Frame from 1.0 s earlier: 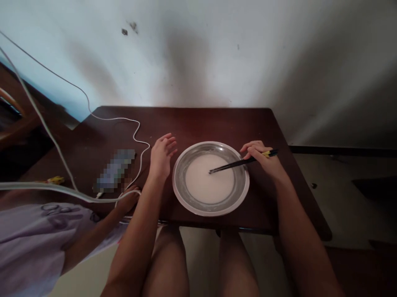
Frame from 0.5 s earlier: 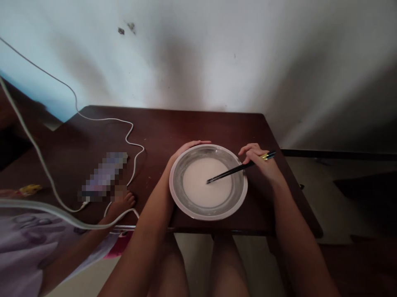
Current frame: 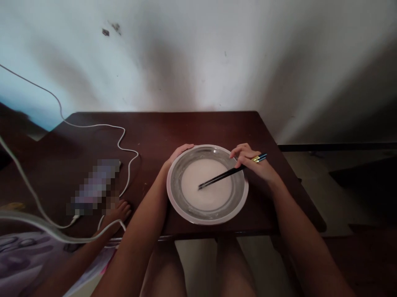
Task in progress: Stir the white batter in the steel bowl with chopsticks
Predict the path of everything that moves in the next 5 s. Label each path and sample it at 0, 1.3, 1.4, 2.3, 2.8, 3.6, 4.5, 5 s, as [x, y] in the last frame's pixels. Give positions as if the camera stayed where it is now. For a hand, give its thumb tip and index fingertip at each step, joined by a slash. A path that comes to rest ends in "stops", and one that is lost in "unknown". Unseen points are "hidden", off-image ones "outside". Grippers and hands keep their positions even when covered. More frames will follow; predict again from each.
pair of black chopsticks: [233, 171] [237, 172] [230, 168] [247, 167] [248, 163] [234, 168] [237, 168] [238, 171]
left hand: [196, 145]/[199, 148] [197, 145]/[204, 146] [197, 145]/[204, 146] [197, 145]/[207, 142] [197, 145]/[204, 146] [198, 145]/[203, 148] [197, 145]/[205, 144] [198, 145]/[204, 144]
right hand: [236, 157]/[237, 170] [237, 156]/[239, 170] [232, 159]/[232, 168] [247, 148]/[247, 165] [248, 146]/[247, 162] [234, 157]/[234, 166] [237, 156]/[238, 169] [237, 157]/[239, 170]

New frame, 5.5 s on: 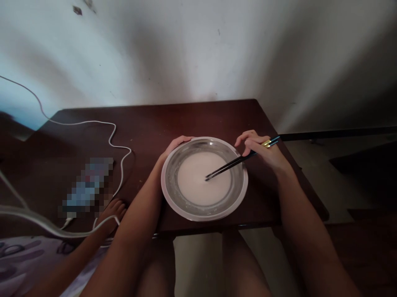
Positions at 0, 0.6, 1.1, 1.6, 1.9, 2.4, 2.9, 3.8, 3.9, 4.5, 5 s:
pair of black chopsticks: [243, 158] [240, 161] [245, 157] [244, 158] [228, 160] [228, 166] [229, 166] [245, 156] [241, 161] [238, 161] [246, 157]
right hand: [241, 142]/[243, 159] [238, 143]/[241, 159] [245, 138]/[245, 158] [246, 137]/[245, 157] [229, 149]/[229, 159] [229, 154]/[230, 165] [229, 153]/[231, 164] [243, 138]/[243, 155] [239, 143]/[241, 160] [237, 143]/[240, 160] [247, 135]/[245, 156]

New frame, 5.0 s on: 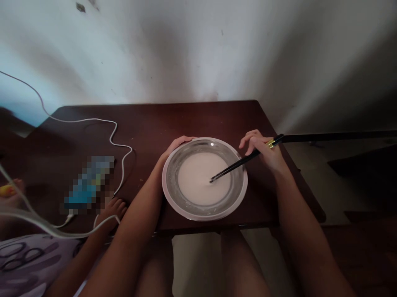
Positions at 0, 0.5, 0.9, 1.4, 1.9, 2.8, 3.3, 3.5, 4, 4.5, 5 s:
pair of black chopsticks: [247, 158] [247, 157] [242, 155] [241, 152] [240, 153] [236, 156] [239, 155] [238, 161] [234, 163] [236, 161] [236, 159]
right hand: [249, 137]/[246, 158] [248, 139]/[245, 157] [243, 140]/[241, 155] [244, 138]/[241, 152] [241, 139]/[239, 153] [236, 145]/[235, 155] [239, 143]/[238, 155] [238, 146]/[238, 160] [234, 149]/[235, 161] [238, 144]/[238, 160] [237, 145]/[235, 159]

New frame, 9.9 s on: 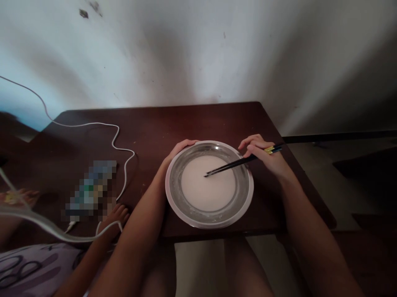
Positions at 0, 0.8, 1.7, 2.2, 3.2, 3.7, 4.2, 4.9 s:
pair of black chopsticks: [244, 160] [240, 168] [242, 163] [233, 167] [235, 164] [243, 164] [233, 166] [239, 166]
right hand: [241, 148]/[241, 161] [239, 152]/[240, 166] [240, 150]/[239, 163] [237, 155]/[236, 166] [237, 153]/[237, 163] [241, 150]/[239, 163] [236, 155]/[236, 166] [238, 153]/[238, 165]

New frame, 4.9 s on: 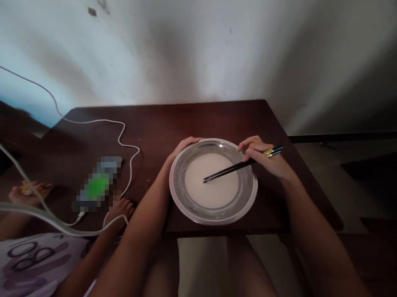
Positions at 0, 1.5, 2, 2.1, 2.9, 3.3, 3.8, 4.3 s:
pair of black chopsticks: [243, 164] [237, 166] [239, 162] [248, 157] [239, 163] stops

